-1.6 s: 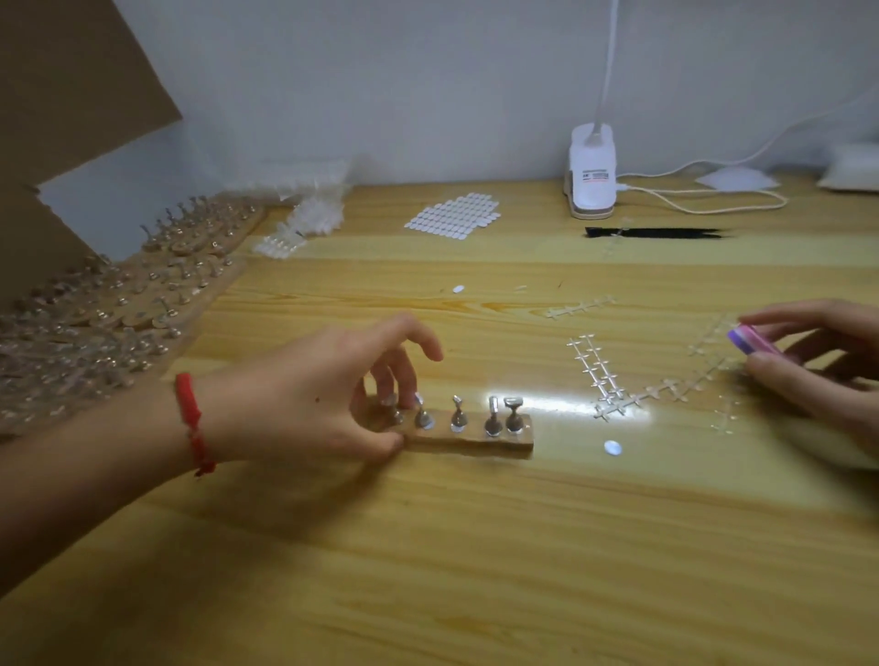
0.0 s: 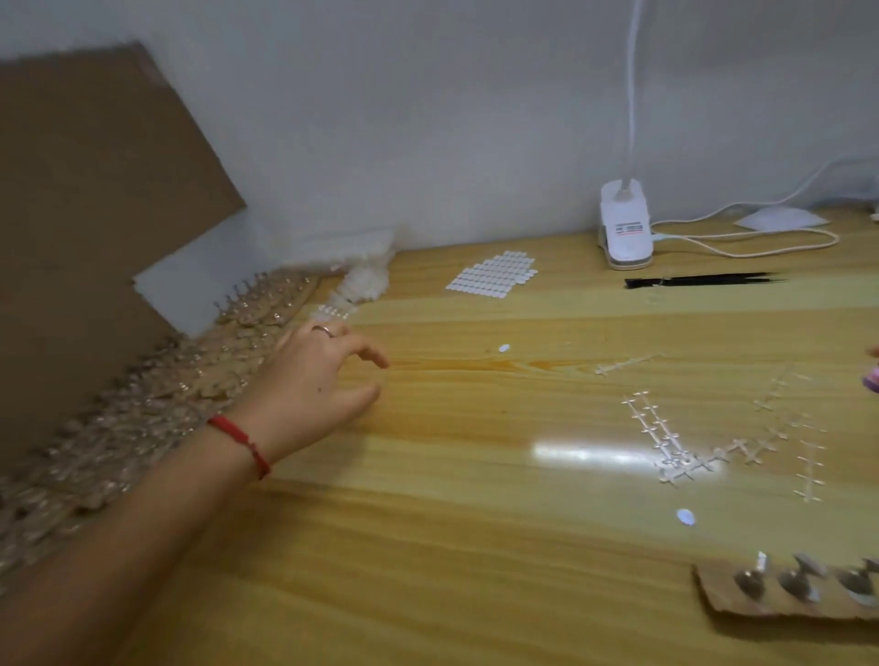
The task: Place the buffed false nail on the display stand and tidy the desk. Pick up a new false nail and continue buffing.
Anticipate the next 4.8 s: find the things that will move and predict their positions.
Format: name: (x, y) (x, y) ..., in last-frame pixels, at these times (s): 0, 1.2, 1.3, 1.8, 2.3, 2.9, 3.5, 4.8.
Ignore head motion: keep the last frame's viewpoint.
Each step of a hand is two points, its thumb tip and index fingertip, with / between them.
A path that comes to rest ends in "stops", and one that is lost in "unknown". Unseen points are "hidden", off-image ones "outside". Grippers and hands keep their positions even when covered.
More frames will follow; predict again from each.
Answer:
strip of clear false nails: hidden hidden hidden hidden (856, 380) (773, 348) (665, 375) (851, 421)
strip of clear false nails: hidden hidden hidden hidden (812, 359) (811, 380) (603, 285) (520, 318)

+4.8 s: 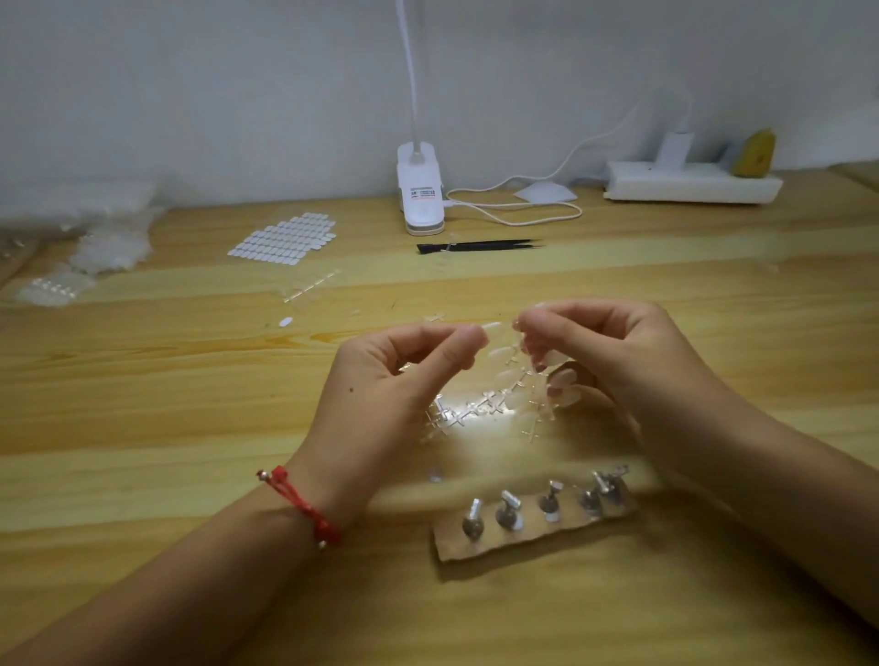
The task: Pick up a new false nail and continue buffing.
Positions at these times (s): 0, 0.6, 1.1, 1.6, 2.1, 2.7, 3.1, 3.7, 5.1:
metal nail stand: (549, 500) (549, 500) (549, 500) (549, 500) (549, 500) (552, 502) (556, 468) (465, 515) (450, 544)
strip of clear false nails: (538, 371) (549, 354) (520, 427) stops
single clear false nail: (489, 327) (466, 330) (442, 315) (447, 321) stops
left hand: (484, 330)/(492, 340) (473, 325)/(463, 353) (428, 311)/(442, 342) (435, 321)/(442, 343) (433, 317)/(444, 344) (441, 324)/(449, 344) stops
right hand: (530, 324)/(506, 336) (513, 318)/(519, 330) (584, 314)/(574, 270) (591, 366)/(566, 319) (464, 589)/(421, 451) (550, 529)/(489, 440) (534, 488)/(496, 415) (436, 554)/(397, 493) (478, 548)/(429, 428)

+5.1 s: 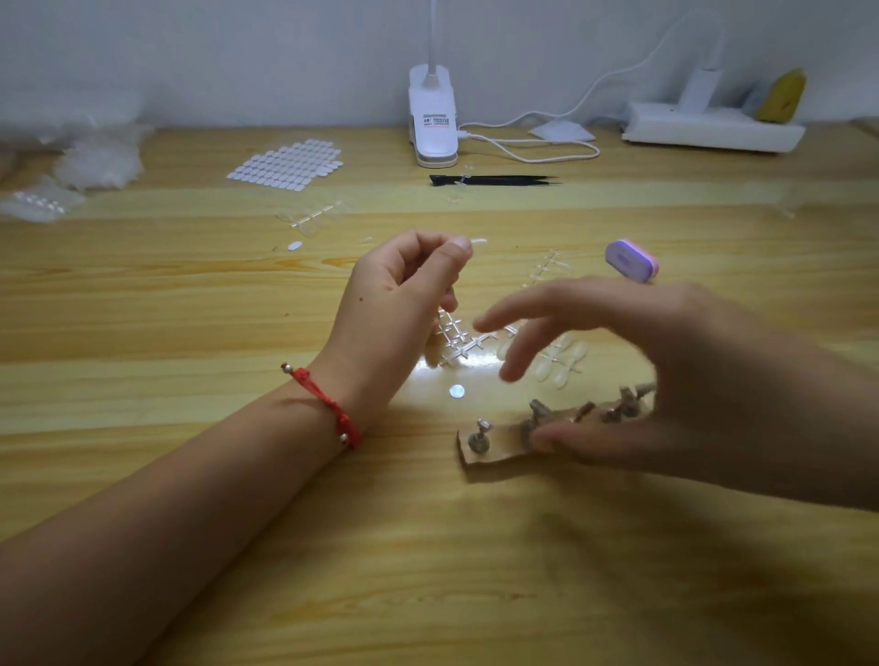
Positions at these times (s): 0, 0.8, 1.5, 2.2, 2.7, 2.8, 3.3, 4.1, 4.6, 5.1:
pink and purple nail buffer: (632, 261) (632, 261) (632, 261) (521, 230) (505, 254) (504, 261) (512, 245) (516, 241) (515, 243) (515, 257)
single clear false nail: (478, 242) (477, 242) (483, 245) (491, 242) (484, 240) (487, 244) (505, 269) (491, 250) (513, 274) (513, 276)
left hand: (463, 239)/(475, 256) (463, 241)/(471, 257) (469, 243)/(479, 261) (486, 235)/(494, 260) (481, 241)/(487, 260) (485, 243)/(492, 262) (494, 256)/(502, 280) (487, 252)/(489, 269) (503, 264)/(506, 283) (505, 266)/(505, 286)
right hand: (509, 445)/(464, 328) (579, 433)/(523, 286) (654, 299)/(609, 235) (516, 252)/(501, 199) (516, 287)/(488, 223) (522, 274)/(484, 227) (532, 255)/(495, 215) (530, 258)/(499, 217) (535, 256)/(499, 218) (525, 262)/(488, 234)

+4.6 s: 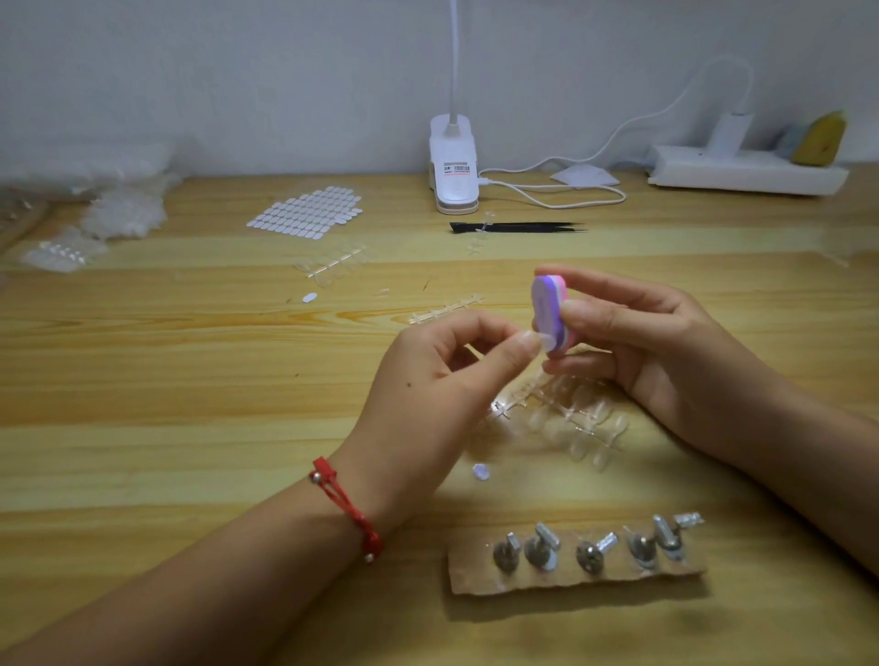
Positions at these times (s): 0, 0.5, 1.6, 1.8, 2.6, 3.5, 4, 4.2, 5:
pink and purple nail buffer: (549, 312) (549, 327) (566, 343) (547, 320) (551, 341) (557, 343) (544, 342) (569, 338) (556, 342)
single clear false nail: (545, 341) (545, 343) (538, 335) (581, 367) (529, 336) (519, 322) (553, 349) (539, 332) (546, 345)
left hand: (534, 330)/(538, 351) (536, 332)/(536, 353) (535, 337)/(538, 358) (583, 367)/(574, 385) (526, 332)/(529, 358) (531, 324)/(533, 354) (555, 350)/(554, 367) (546, 332)/(534, 359) (550, 339)/(541, 369)
right hand: (572, 324)/(528, 279) (559, 328)/(516, 295) (563, 339)/(518, 328) (551, 328)/(523, 295) (552, 338)/(519, 314) (554, 331)/(513, 316) (545, 334)/(510, 318) (561, 323)/(523, 320) (556, 331)/(521, 320)

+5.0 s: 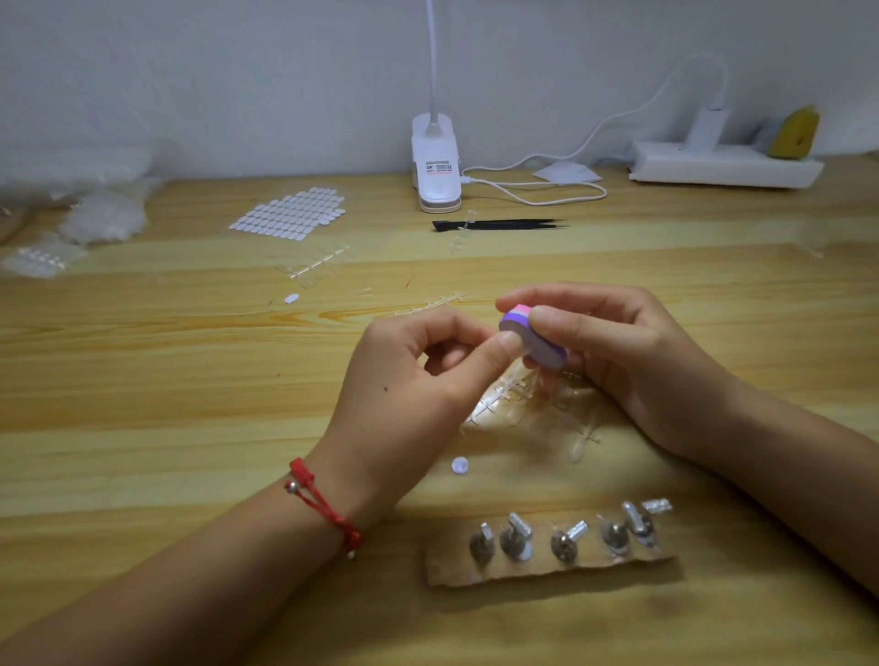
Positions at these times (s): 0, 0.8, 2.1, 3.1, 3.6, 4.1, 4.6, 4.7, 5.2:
pink and purple nail buffer: (532, 336) (522, 334) (572, 325) (525, 320) (527, 331) (509, 325) (524, 324) (518, 323) (523, 311)
single clear false nail: (521, 339) (529, 352) (498, 314) (494, 325) (502, 334) (507, 343) (493, 336) (491, 336) (492, 327)
left hand: (524, 333)/(515, 363) (535, 350)/(525, 377) (508, 318)/(506, 311) (499, 335)/(493, 328) (509, 350)/(508, 343) (514, 356)/(513, 352) (502, 344)/(501, 342) (503, 340)/(498, 341) (493, 325)/(491, 322)
right hand: (529, 325)/(494, 315) (519, 324)/(489, 317) (571, 309)/(520, 326) (522, 325)/(498, 279) (525, 328)/(491, 296) (514, 334)/(485, 306) (513, 330)/(494, 303) (516, 331)/(496, 305) (521, 319)/(512, 288)

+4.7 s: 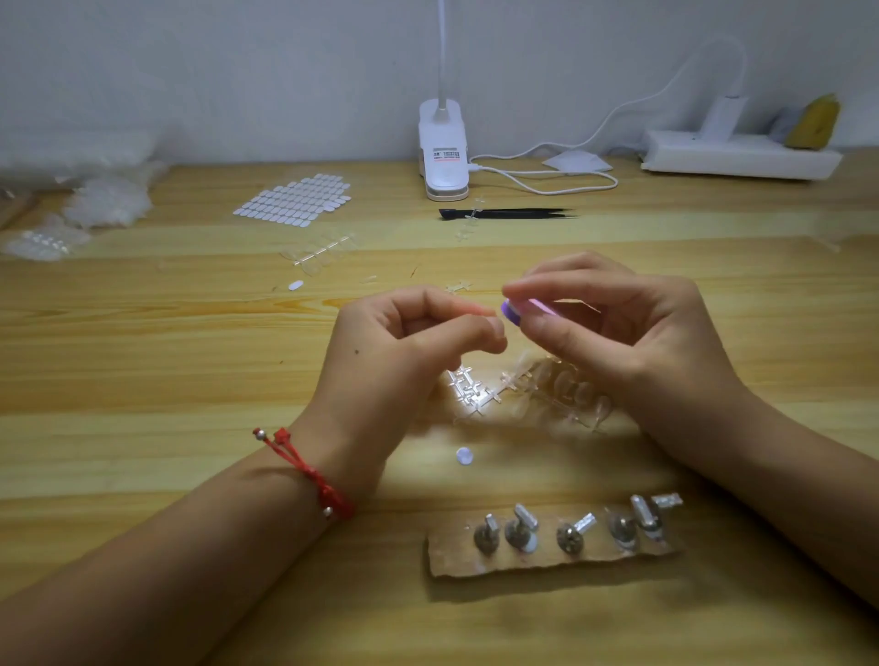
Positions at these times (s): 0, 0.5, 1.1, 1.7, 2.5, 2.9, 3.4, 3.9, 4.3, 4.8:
pink and purple nail buffer: (527, 312) (532, 299) (521, 291) (521, 291) (518, 296) (543, 279) (586, 326) (602, 318) (604, 318) (568, 307)
single clear false nail: (499, 324) (500, 315) (500, 312) (499, 310) (488, 307) (488, 311) (506, 303) (511, 310) (508, 302) (509, 295)
left hand: (511, 329)/(507, 330) (501, 313)/(500, 310) (504, 313)/(505, 311) (501, 317)/(497, 312) (495, 314)/(496, 317) (498, 318)/(491, 321) (520, 308)/(505, 306) (527, 318)/(516, 318) (536, 316)/(532, 295) (515, 293)/(516, 296)
right hand: (525, 320)/(504, 293) (530, 307)/(522, 275) (518, 299)/(514, 275) (522, 302)/(516, 268) (511, 318)/(533, 219) (528, 306)/(540, 238) (574, 274)/(528, 303) (524, 310)/(518, 317) (520, 307)/(504, 303) (563, 292)/(508, 253)

